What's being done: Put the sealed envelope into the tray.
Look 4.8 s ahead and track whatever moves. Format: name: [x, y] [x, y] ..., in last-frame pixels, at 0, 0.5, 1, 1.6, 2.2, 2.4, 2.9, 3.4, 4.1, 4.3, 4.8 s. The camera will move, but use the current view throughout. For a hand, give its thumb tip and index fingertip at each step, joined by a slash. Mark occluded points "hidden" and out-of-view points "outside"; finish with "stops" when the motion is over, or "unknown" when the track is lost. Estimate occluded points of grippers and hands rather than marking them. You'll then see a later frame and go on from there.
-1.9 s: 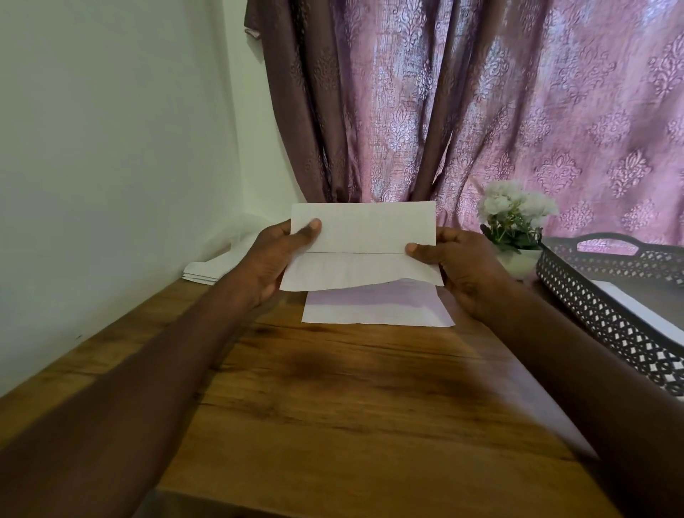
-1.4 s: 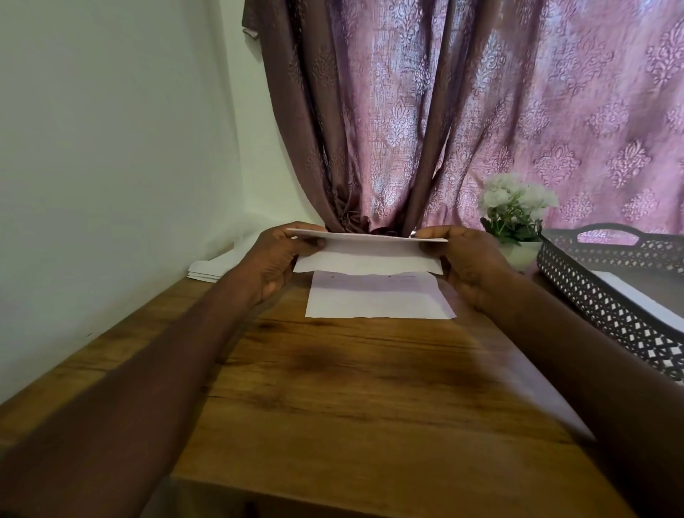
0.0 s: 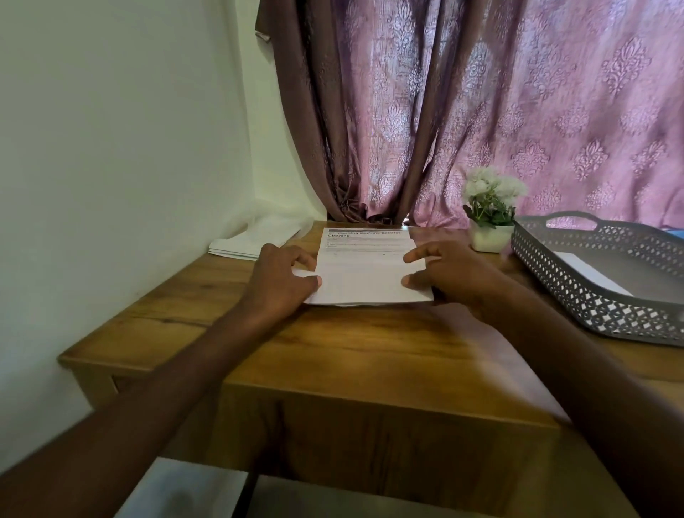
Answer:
folded white letter: [363, 286] [363, 311] [365, 316] [380, 324] [378, 330] [378, 331] [358, 316] [372, 232] [377, 250] [379, 258] [387, 260]
left hand: [321, 275]/[315, 264] [360, 316]/[369, 291] [349, 319]/[328, 288] [368, 333]/[370, 286] [331, 325]/[319, 339] [334, 321]/[316, 326] [336, 301]/[323, 290] [359, 241]/[350, 241] [353, 241]/[344, 233] [332, 253]/[327, 244] [298, 250]/[293, 247]
right hand: [405, 282]/[407, 265] [351, 296]/[357, 266] [392, 318]/[400, 291] [400, 316]/[399, 277] [425, 321]/[436, 328] [426, 320]/[435, 325] [427, 310]/[438, 288] [394, 225]/[392, 230] [397, 250]/[404, 236] [390, 259]/[400, 257] [396, 262]/[408, 263]

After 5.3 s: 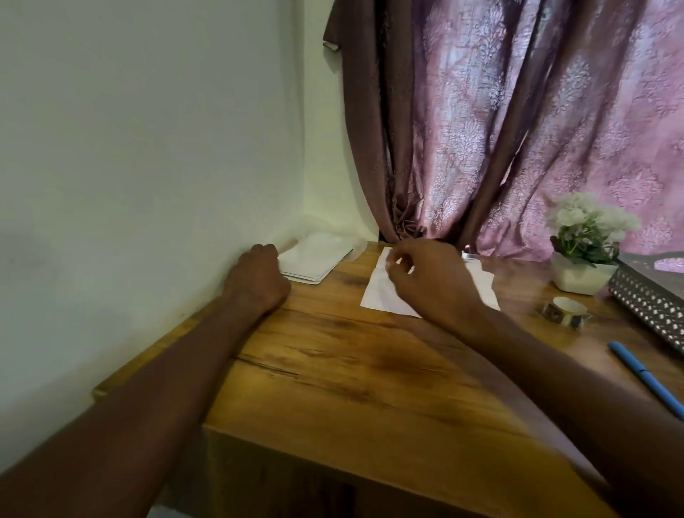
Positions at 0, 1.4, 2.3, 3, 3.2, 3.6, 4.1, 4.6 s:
folded white letter: [476, 286] [476, 286] [476, 286] [491, 295] [499, 296] [507, 295] [527, 276] [499, 241]
long white envelope: [310, 256] [396, 270] [361, 318] [362, 332] [360, 330] [357, 330] [358, 327] [366, 336]
left hand: [274, 275]/[273, 260] [298, 218]/[310, 237] [390, 252]/[390, 254] [398, 266]/[383, 279] [395, 266]/[388, 277] [391, 263]/[384, 274] [401, 260]/[381, 274] [399, 254]/[399, 264]
right hand: [384, 265]/[380, 263] [498, 212]/[483, 194] [461, 245]/[480, 278] [436, 288]/[465, 283] [452, 292]/[481, 282] [441, 297]/[489, 276] [493, 261]/[521, 243] [453, 227]/[468, 214]

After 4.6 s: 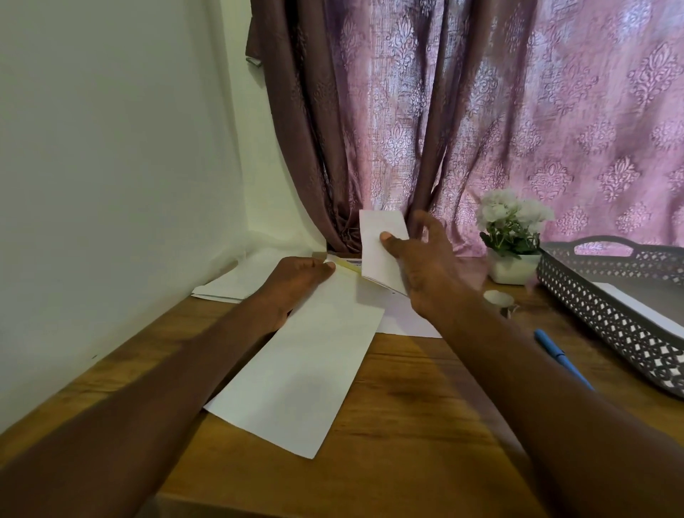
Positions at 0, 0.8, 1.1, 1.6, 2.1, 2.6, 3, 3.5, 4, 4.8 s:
folded white letter: [385, 251] [399, 230] [404, 220] [398, 223] [398, 224] [397, 221] [394, 221] [393, 223] [395, 223] [380, 227]
left hand: [334, 265]/[336, 275] [348, 284]/[354, 271] [348, 288]/[356, 271] [349, 287]/[358, 270] [351, 288]/[359, 272] [351, 287]/[358, 272] [354, 289]/[361, 273] [354, 288]/[362, 272] [353, 288]/[362, 273] [357, 287]/[368, 275]
right hand: [379, 233]/[394, 220] [389, 253]/[386, 237] [388, 253]/[394, 222] [388, 258]/[390, 224] [393, 261]/[391, 225] [394, 258]/[391, 221] [389, 261]/[387, 225] [391, 261]/[386, 228] [392, 261]/[388, 227] [388, 254]/[373, 229]

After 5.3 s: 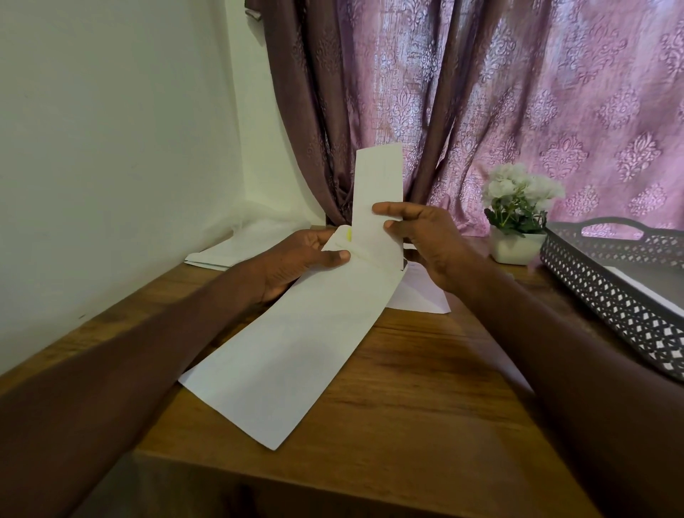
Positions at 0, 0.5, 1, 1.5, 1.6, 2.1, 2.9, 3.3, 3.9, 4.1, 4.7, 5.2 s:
folded white letter: [378, 203] [371, 207] [380, 218] [387, 223] [388, 224] [371, 239] [362, 237] [363, 239] hidden hidden hidden hidden
long white envelope: [305, 331] [303, 330] [305, 328] [308, 323] [307, 326] [305, 325] [307, 322] [305, 322] [304, 322] [305, 323] [305, 325] [312, 314]
left hand: [349, 255]/[358, 245] [345, 252]/[352, 243] [345, 246]/[355, 246] [342, 243]/[350, 245] [342, 244]/[351, 247] [338, 241]/[346, 243] [331, 235]/[340, 240] [332, 235]/[339, 239] [332, 235]/[339, 241] [333, 234]/[340, 240] [340, 236]/[347, 240] [329, 230]/[336, 236]
right hand: [388, 228]/[375, 210] [378, 219]/[368, 217] [388, 237]/[415, 201] [394, 226]/[401, 221] [414, 218]/[429, 209] [400, 223]/[392, 216] [385, 212]/[375, 227] [380, 217]/[373, 235] [376, 214]/[366, 245] [375, 212]/[363, 248] [368, 217]/[366, 249] [372, 252]/[375, 246]

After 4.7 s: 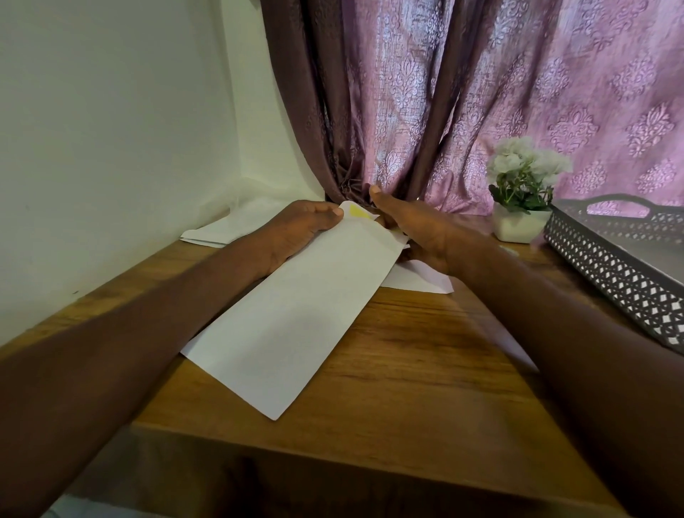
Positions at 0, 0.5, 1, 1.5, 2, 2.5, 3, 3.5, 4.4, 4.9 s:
long white envelope: [305, 302] [311, 292] [334, 300] [334, 304] [328, 316] [340, 310] [365, 304] [368, 316] [394, 236] [333, 275]
left hand: [340, 211]/[348, 216] [329, 205]/[336, 212] [332, 218]/[335, 211] [332, 211]/[337, 215] [342, 221]/[343, 209] [339, 221]/[337, 207] [328, 212]/[331, 209] [338, 234]/[352, 225] [311, 188]/[314, 155] [275, 271]/[274, 262]
right hand: [369, 191]/[368, 225] [373, 228]/[376, 222] [369, 229]/[365, 215] [374, 215]/[364, 218] [354, 231]/[355, 220] [363, 225]/[361, 222] [382, 225]/[380, 214] [373, 233]/[367, 219] [398, 219]/[386, 215] [395, 275]/[343, 246]

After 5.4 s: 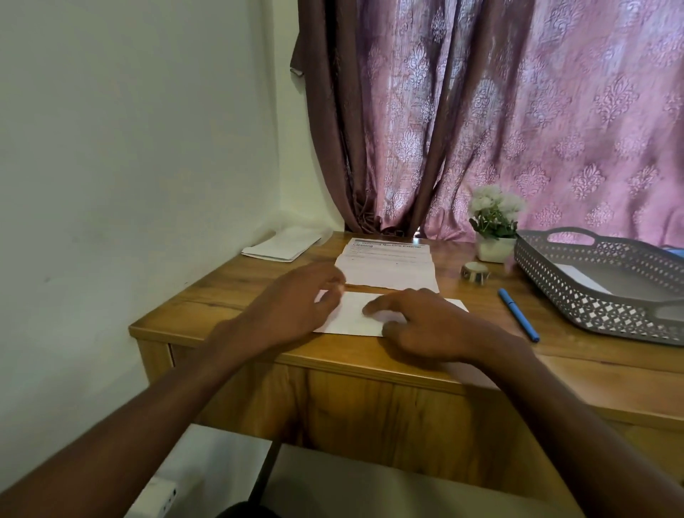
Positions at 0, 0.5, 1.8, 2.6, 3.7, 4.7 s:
roll of stamps: [476, 272] [476, 272] [476, 272] [449, 258] [446, 251] [472, 276]
left hand: [343, 286]/[351, 276] [365, 309]/[363, 286] [435, 252]/[422, 244] [432, 253]/[431, 236] [427, 237]/[425, 234] [422, 248]/[427, 241]
right hand: [384, 319]/[362, 301] [373, 309]/[379, 289] [496, 250]/[485, 236] [452, 253]/[441, 233] [453, 253]/[442, 246] [470, 265]/[468, 270]

